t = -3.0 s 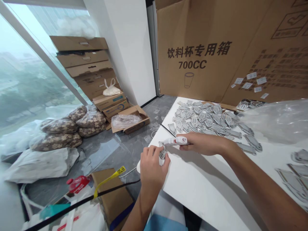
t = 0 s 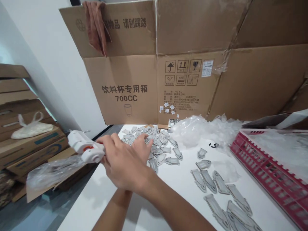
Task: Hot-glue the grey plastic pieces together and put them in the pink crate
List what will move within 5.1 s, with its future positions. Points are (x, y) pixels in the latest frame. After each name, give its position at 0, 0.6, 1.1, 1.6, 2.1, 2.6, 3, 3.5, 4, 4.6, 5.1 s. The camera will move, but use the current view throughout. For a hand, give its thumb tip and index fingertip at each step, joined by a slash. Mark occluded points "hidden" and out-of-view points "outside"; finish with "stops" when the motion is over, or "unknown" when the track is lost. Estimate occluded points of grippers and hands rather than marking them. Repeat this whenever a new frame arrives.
white hot glue gun: (86, 147) (93, 146) (94, 152) (90, 151) (90, 150) (100, 146) (105, 148) (106, 154) (107, 154) (109, 163) (107, 171)
grey fish-shaped plastic piece: (148, 139) (152, 134) hidden hidden hidden hidden hidden hidden hidden hidden hidden
grey fish-shaped plastic piece: (202, 153) (202, 153) (202, 153) (194, 163) (190, 171) (154, 197) (120, 199) (106, 196) (106, 189) (104, 201) (100, 200)
grey fish-shaped plastic piece: (204, 164) (204, 164) (210, 164) (199, 177) (193, 186) (160, 214) (118, 220) (104, 215) (104, 220) stops
grey fish-shaped plastic piece: (199, 180) (199, 180) hidden hidden hidden hidden hidden outside outside stops
grey fish-shaped plastic piece: (209, 181) (209, 181) (214, 181) (200, 197) (182, 219) outside outside outside outside stops
grey fish-shaped plastic piece: (218, 212) (218, 212) (218, 212) (220, 223) (208, 212) outside outside outside stops
left hand: (151, 140)/(148, 137) (154, 133)/(152, 131) (227, 191)/(219, 166) (212, 206)/(208, 183) (208, 222)/(205, 191) outside/(171, 224) outside/(127, 226) (100, 225)/(101, 205) (98, 199)/(101, 197) (94, 210)/(101, 206) (91, 213)/(94, 220)
right hand: (103, 155)/(97, 147) (109, 151)/(103, 140) (106, 156)/(101, 143) (108, 155)/(101, 143) (108, 156)/(103, 149) (115, 153)/(108, 148) (114, 153)/(110, 153) (104, 160)/(112, 161) (106, 162)/(115, 167) (111, 170)/(120, 172) (109, 179)/(120, 178)

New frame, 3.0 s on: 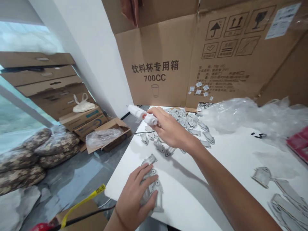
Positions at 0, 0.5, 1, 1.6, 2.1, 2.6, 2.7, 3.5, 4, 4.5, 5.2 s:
white hot glue gun: (143, 116) (143, 121) (143, 121) (145, 129) (143, 136) (142, 146) (142, 148) (141, 149) (143, 148) (145, 150) (145, 150)
grey fish-shaped plastic piece: (150, 160) (138, 156) (137, 152) (137, 159) (134, 158) (134, 160) stops
grey fish-shaped plastic piece: (150, 173) (138, 168) (137, 172) stops
grey fish-shaped plastic piece: hidden (134, 187) (133, 193) stops
grey fish-shaped plastic piece: (152, 191) (141, 188) (136, 192) stops
grey fish-shaped plastic piece: (158, 196) (152, 186) stops
left hand: (152, 191)/(159, 178) (140, 172)/(138, 160) (136, 155)/(137, 155) (135, 161)/(138, 161) (132, 163)/(134, 168) (133, 162)/(136, 162) (133, 162)/(136, 161) (134, 164)/(135, 160) (134, 164)/(133, 166) (134, 164)/(134, 167) (130, 165)/(130, 165)
right hand: (151, 120)/(147, 120) (143, 125)/(148, 128) (144, 128)/(151, 133) (147, 136)/(154, 138) (146, 142)/(154, 143) (147, 152)/(152, 152) (148, 152)/(152, 154) (147, 153)/(152, 154) stops

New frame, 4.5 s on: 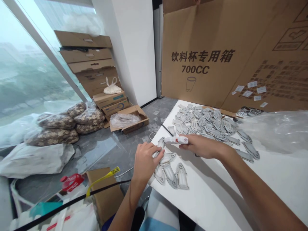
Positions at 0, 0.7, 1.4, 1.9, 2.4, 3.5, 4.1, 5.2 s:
white hot glue gun: (177, 140) (177, 140) (182, 125) (189, 111) (180, 120) (169, 135) (171, 136) (172, 136)
left hand: (163, 150)/(162, 152) (159, 150)/(160, 149) (157, 149)/(158, 148) (155, 154)/(160, 135) (158, 153)/(160, 137) (158, 150)/(159, 146) (158, 150)/(159, 146) (157, 151)/(157, 141)
right hand: (180, 147)/(181, 149) (180, 145)/(181, 147) (180, 128)/(189, 135) (185, 116)/(192, 126) (179, 126)/(188, 133) (173, 143)/(176, 144) (175, 144)/(181, 146) (176, 144)/(180, 147)

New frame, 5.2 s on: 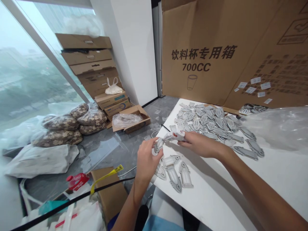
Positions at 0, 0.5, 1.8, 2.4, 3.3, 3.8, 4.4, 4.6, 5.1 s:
white hot glue gun: (174, 135) (178, 130) (202, 99) (176, 127) (174, 133) (174, 135) (174, 136) (173, 136) (179, 129)
grey fish-shaped plastic piece: (158, 145) (159, 146) (177, 150) stops
grey fish-shaped plastic piece: (171, 160) (171, 160) (163, 146) (162, 145) (159, 144) stops
left hand: (159, 150)/(159, 140) (160, 150)/(161, 140) (163, 147)/(159, 143) (160, 151)/(160, 144) stops
right hand: (179, 142)/(183, 145) (181, 130)/(189, 135) (193, 107)/(195, 110) (177, 133)/(186, 136) (178, 140)/(183, 142) (180, 142)/(182, 144) (180, 142)/(182, 144) (180, 142)/(181, 143) (181, 132)/(188, 137)

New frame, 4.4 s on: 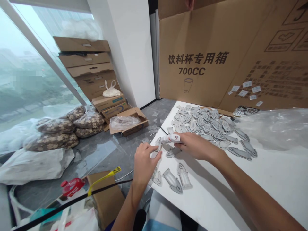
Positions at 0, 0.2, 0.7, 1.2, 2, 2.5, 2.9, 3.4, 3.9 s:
white hot glue gun: (171, 138) (170, 138) (176, 131) (182, 115) (173, 129) (171, 133) (171, 135) stops
left hand: (159, 151)/(159, 148) (159, 151)/(158, 148) (158, 151)/(158, 149) (153, 153)/(156, 137) (159, 153)/(158, 145) (160, 151)/(160, 148) (160, 151)/(160, 148) stops
right hand: (177, 144)/(179, 146) (177, 144)/(178, 146) (178, 134)/(184, 139) (182, 121)/(186, 127) (175, 135)/(181, 139) (173, 139)/(179, 142) (173, 142)/(177, 145) (175, 144)/(181, 147) (174, 145)/(182, 148)

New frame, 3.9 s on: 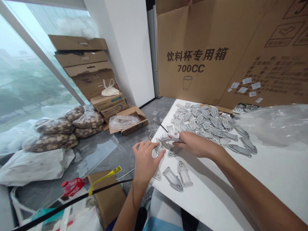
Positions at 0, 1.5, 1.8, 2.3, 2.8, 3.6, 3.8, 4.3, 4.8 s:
white hot glue gun: (171, 135) (174, 131) (173, 130) (173, 130) (173, 131) (173, 130) (173, 131) (182, 114) (187, 108)
right hand: (174, 144)/(181, 146) (176, 134)/(184, 137) (176, 133)/(184, 137) (176, 135)/(182, 137) (176, 135)/(183, 137) (176, 135)/(184, 137) (176, 134)/(184, 138) (181, 120)/(185, 123) (184, 116)/(187, 118)

